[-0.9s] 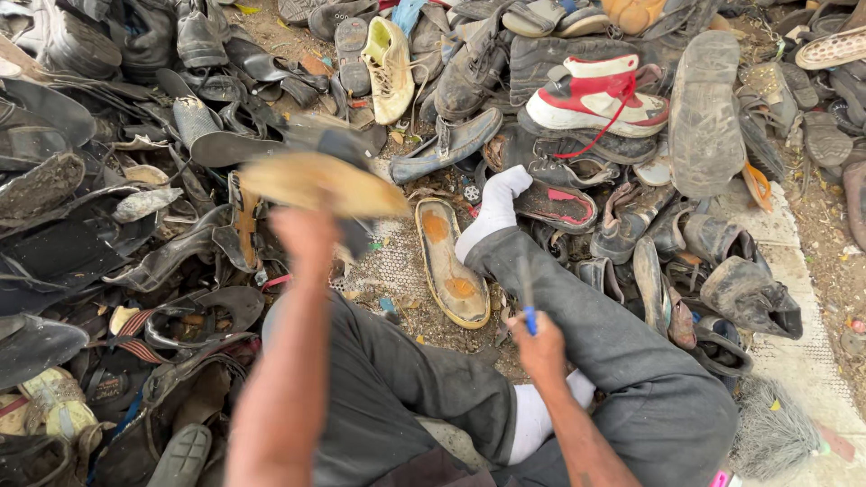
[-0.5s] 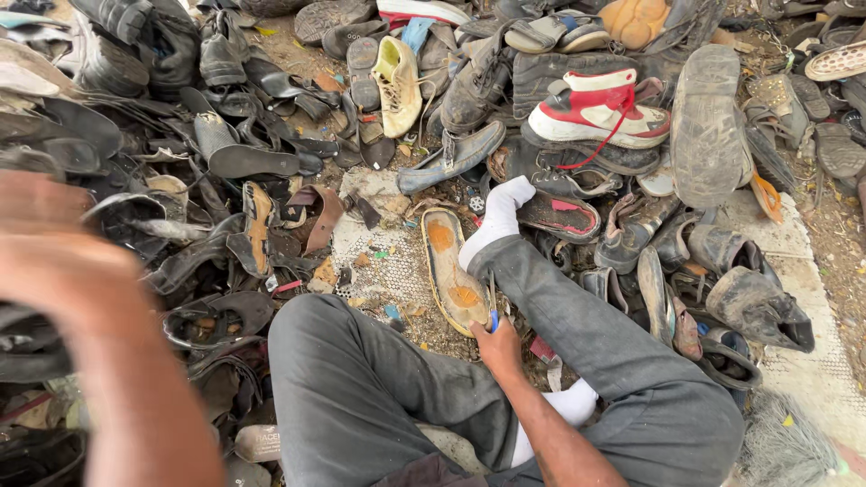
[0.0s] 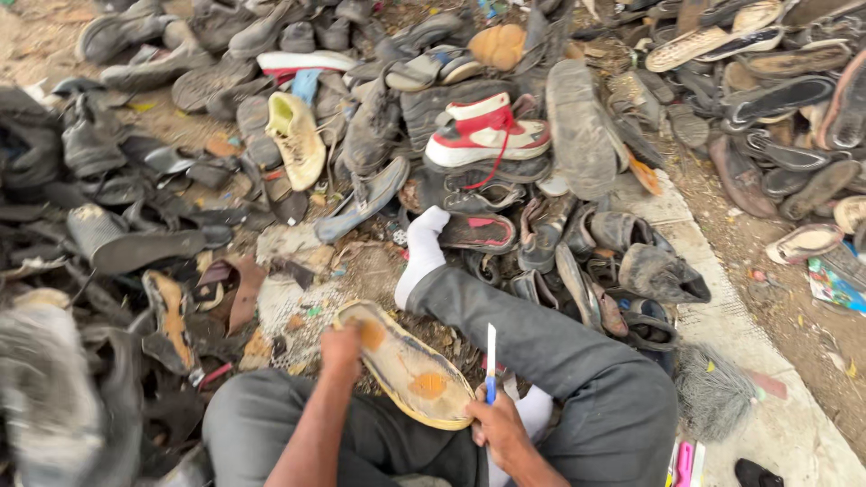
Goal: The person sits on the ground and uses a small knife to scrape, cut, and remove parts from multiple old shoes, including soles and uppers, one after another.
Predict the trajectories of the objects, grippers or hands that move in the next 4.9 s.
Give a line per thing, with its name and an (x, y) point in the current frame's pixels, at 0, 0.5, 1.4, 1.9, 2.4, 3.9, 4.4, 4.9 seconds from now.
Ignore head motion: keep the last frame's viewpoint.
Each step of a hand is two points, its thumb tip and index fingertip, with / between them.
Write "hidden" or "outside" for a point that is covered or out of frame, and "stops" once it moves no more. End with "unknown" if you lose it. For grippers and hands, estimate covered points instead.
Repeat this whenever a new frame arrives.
small knife with blue handle: (490, 375) (479, 353) (487, 316) (457, 285) hidden (487, 226) (615, 227) (422, 239)
cream shoe sole with orange patches: (406, 365) (419, 371) (396, 396) hidden hidden hidden hidden hidden
black and red shoe sole: (467, 231) (467, 231) (467, 231) (467, 231) (467, 231) (463, 239) (506, 272) (354, 313)
left hand: (356, 318)/(352, 322) (383, 361)/(371, 353) (293, 404)/(318, 413) outside (123, 436)/(111, 422) (386, 303)/(375, 296) (406, 312)/(388, 280) (357, 356)/(332, 353)
right hand: (466, 402)/(479, 396) (456, 385)/(471, 373) (463, 341)/(467, 344) (435, 312)/(439, 326) unknown

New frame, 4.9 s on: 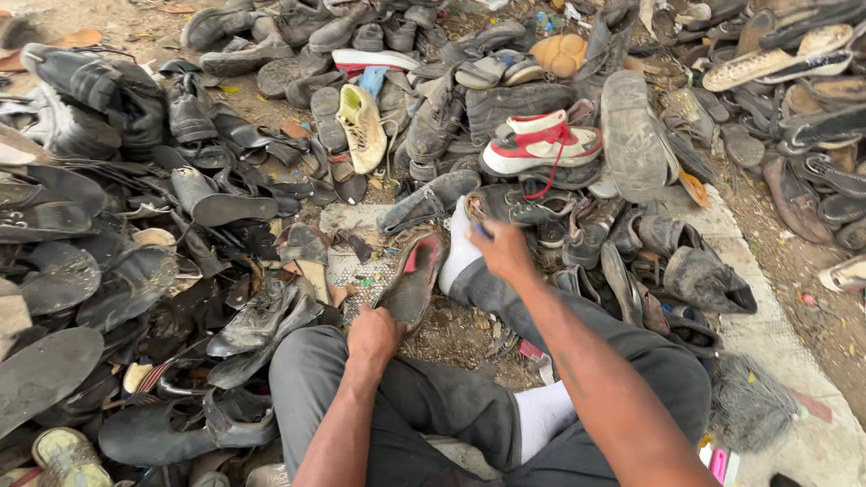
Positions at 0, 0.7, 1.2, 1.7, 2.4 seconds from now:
small knife with blue handle: (479, 227) (479, 323) (447, 316) (443, 312) (444, 323)
black and red shoe sole: (410, 288) (415, 272) (412, 275) (414, 262) (410, 262)
left hand: (408, 327)/(386, 322) (435, 312)/(433, 314) (431, 317)/(431, 316) (426, 308)/(424, 306) (424, 309)/(422, 308)
right hand: (470, 237)/(479, 237) (481, 335)/(478, 338) (454, 324)/(455, 323) (448, 314)/(453, 319) (448, 328)/(451, 337)

